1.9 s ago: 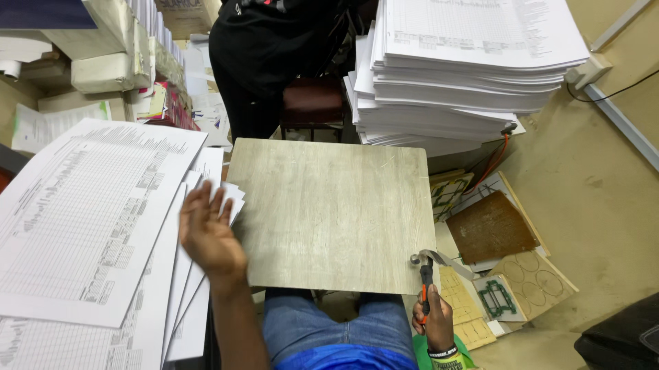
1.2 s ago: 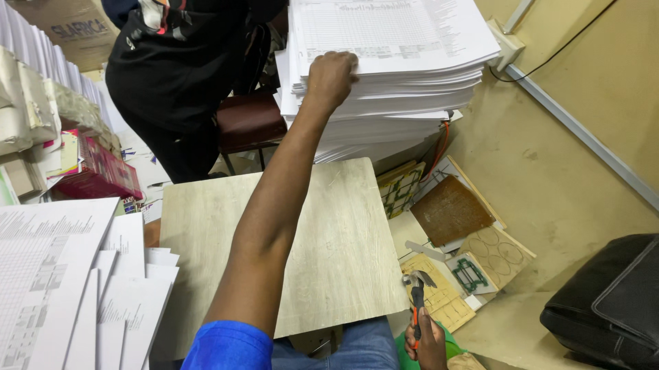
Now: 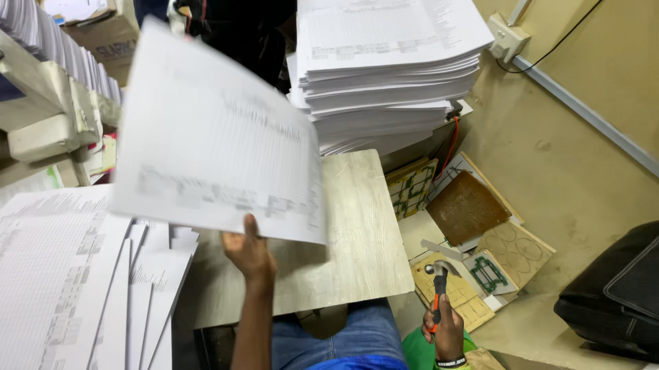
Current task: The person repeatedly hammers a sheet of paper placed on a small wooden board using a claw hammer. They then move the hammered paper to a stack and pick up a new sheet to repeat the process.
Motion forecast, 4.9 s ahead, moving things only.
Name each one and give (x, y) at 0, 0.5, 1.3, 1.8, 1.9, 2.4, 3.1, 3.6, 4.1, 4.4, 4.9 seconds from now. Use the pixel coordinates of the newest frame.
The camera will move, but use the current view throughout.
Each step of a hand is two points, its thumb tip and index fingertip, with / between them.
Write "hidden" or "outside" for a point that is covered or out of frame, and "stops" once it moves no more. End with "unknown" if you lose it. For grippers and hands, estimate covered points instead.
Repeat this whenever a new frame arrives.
claw hammer with black and orange handle: (440, 287) (412, 284) (384, 250) (404, 232) (434, 260) (370, 261) (421, 277) (357, 261) (365, 229) (365, 222) (361, 227)
printed paper form: (227, 144) (267, 238) (266, 236) (263, 238) (265, 238) (263, 237) (267, 238) (265, 239) (266, 239) (261, 237) (268, 239)
left hand: (251, 215)/(237, 214) (222, 294)/(223, 287) (233, 287)/(226, 291) (231, 284)/(231, 295) (233, 293)/(230, 298) (231, 286)/(231, 296) (234, 291)/(234, 297) (233, 294)/(231, 296) (236, 295)/(235, 300) (232, 292)/(234, 296) (232, 293)/(234, 303)
right hand: (445, 294)/(430, 311) (420, 293)/(409, 315) (391, 254)/(384, 274) (414, 246)/(394, 256) (429, 276)/(410, 259) (375, 263)/(366, 281) (419, 287)/(401, 266) (362, 263)/(363, 281) (371, 234)/(373, 256) (365, 241)/(367, 237) (369, 231)/(369, 254)

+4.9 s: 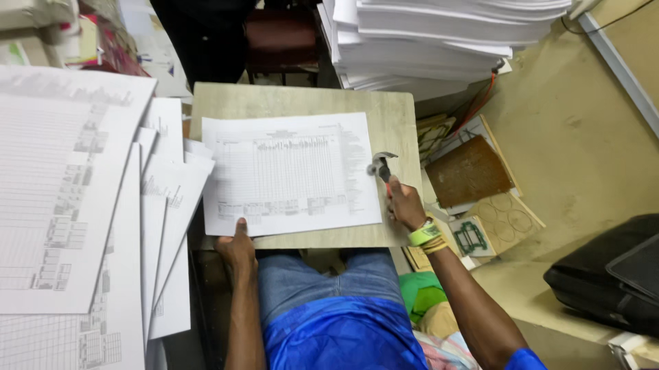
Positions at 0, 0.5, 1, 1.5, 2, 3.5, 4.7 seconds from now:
claw hammer with black and orange handle: (385, 176) (389, 147) (398, 139) (432, 140) (434, 198) (392, 222) (426, 198)
left hand: (239, 223)/(239, 234) (249, 226)/(249, 233) (247, 226)/(248, 234) (250, 235)/(245, 237) (248, 238)/(245, 241) (285, 234)/(280, 234) (310, 234)/(307, 238)
right hand: (394, 181)/(388, 204) (388, 151)/(384, 173) (405, 144)/(396, 164) (440, 153)/(422, 167) (419, 196)/(403, 208) (398, 227)/(389, 249) (440, 208)/(416, 225)

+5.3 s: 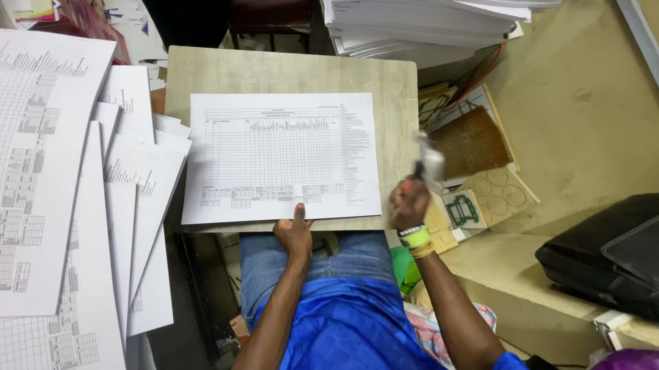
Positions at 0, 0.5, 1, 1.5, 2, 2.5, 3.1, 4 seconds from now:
claw hammer with black and orange handle: (420, 171) (395, 123) (381, 149) (464, 222) (421, 194) (412, 206) (405, 206) (433, 223)
printed paper form: (282, 156) (283, 157) (281, 163) (330, 141) outside outside stops
left hand: (300, 210)/(299, 216) (300, 211)/(299, 217) (296, 211)/(294, 214) (297, 183)/(293, 218) outside (22, 342)/(68, 305) (83, 318)/(80, 304) outside
right hand: (420, 176)/(401, 192) (387, 134)/(386, 147) (389, 151)/(383, 177) (457, 225)/(450, 239) (419, 195)/(410, 210) (405, 210)/(407, 224) (397, 212)/(398, 225) (421, 236)/(422, 249)

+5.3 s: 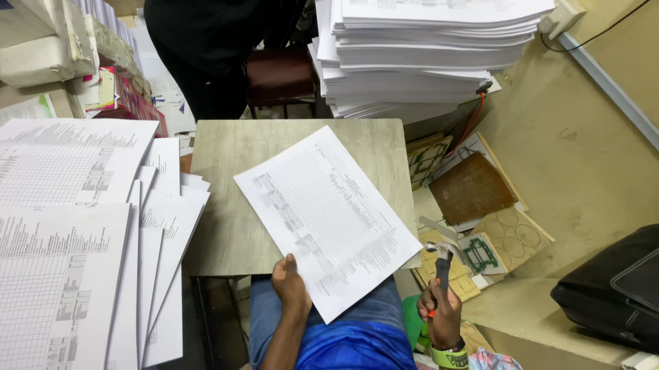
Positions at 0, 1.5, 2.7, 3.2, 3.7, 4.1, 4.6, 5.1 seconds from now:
claw hammer with black and orange handle: (442, 271) (388, 246) (386, 228) (406, 225) (453, 174) (431, 178) (376, 185) (393, 224)
printed paper form: (327, 219) (276, 211) (285, 221) stops
left hand: (289, 257)/(295, 257) (294, 254)/(290, 275) (303, 270)/(301, 286) (301, 273)/(301, 287) (303, 271)/(304, 288) (306, 270)/(306, 284) stops
right hand: (435, 280)/(431, 293) (395, 254)/(388, 272) (392, 233)/(386, 253) (410, 238)/(392, 250) (447, 193)/(442, 168) (430, 188)/(423, 175) (381, 189)/(380, 208) (405, 231)/(397, 250)

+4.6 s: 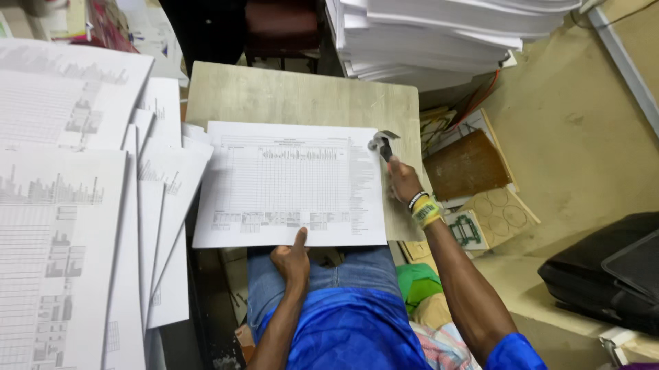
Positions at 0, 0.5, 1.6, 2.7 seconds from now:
claw hammer with black and orange handle: (386, 153) (402, 195) (395, 225) (457, 169)
printed paper form: (293, 184) (291, 182) (292, 162) (290, 165)
left hand: (305, 235)/(305, 249) (303, 231)/(303, 246) (303, 208)/(303, 221) (300, 211)/(299, 226)
right hand: (392, 158)/(387, 178) (414, 202)/(402, 221) (399, 237)/(387, 251) (464, 186)/(430, 190)

